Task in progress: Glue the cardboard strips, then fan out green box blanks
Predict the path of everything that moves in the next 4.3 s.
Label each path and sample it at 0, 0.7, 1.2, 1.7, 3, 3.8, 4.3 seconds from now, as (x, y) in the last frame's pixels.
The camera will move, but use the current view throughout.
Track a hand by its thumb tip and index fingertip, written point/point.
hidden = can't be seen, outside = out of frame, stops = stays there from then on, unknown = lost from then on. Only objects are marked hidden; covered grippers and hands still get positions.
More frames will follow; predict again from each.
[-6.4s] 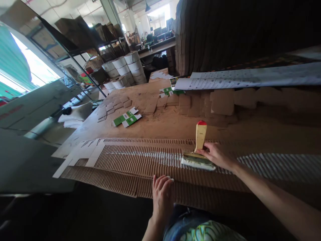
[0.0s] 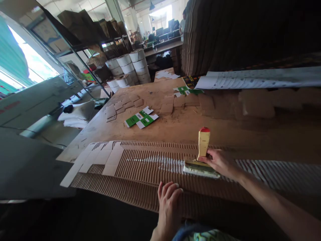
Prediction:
wide glue brush with red-tipped yellow handle: (202, 157) (242, 148) (132, 149) (137, 146) (145, 152) (164, 154) (193, 168)
left hand: (175, 194)/(183, 191) (178, 195)/(184, 194) (125, 187)/(129, 182) (116, 184)/(119, 182) (118, 181)/(121, 180) (141, 188)/(147, 185) (162, 190)/(169, 193)
right hand: (199, 155)/(199, 158) (228, 147)/(228, 150) (128, 152)/(131, 153) (131, 148)/(136, 151) (142, 151)/(146, 154) (161, 153)/(165, 156) (183, 162)/(181, 161)

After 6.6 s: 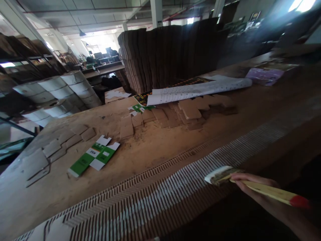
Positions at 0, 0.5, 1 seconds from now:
wide glue brush with red-tipped yellow handle: (247, 183) (125, 240) outside
right hand: (234, 179)/(231, 176) (119, 229)/(113, 233) outside

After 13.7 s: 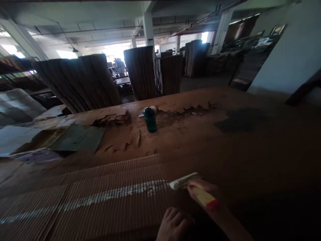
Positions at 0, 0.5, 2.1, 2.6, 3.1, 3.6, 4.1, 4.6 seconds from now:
wide glue brush with red-tipped yellow handle: (194, 188) hidden hidden outside outside outside outside outside
left hand: (193, 229)/(193, 221) (285, 190)/(286, 176) outside unknown

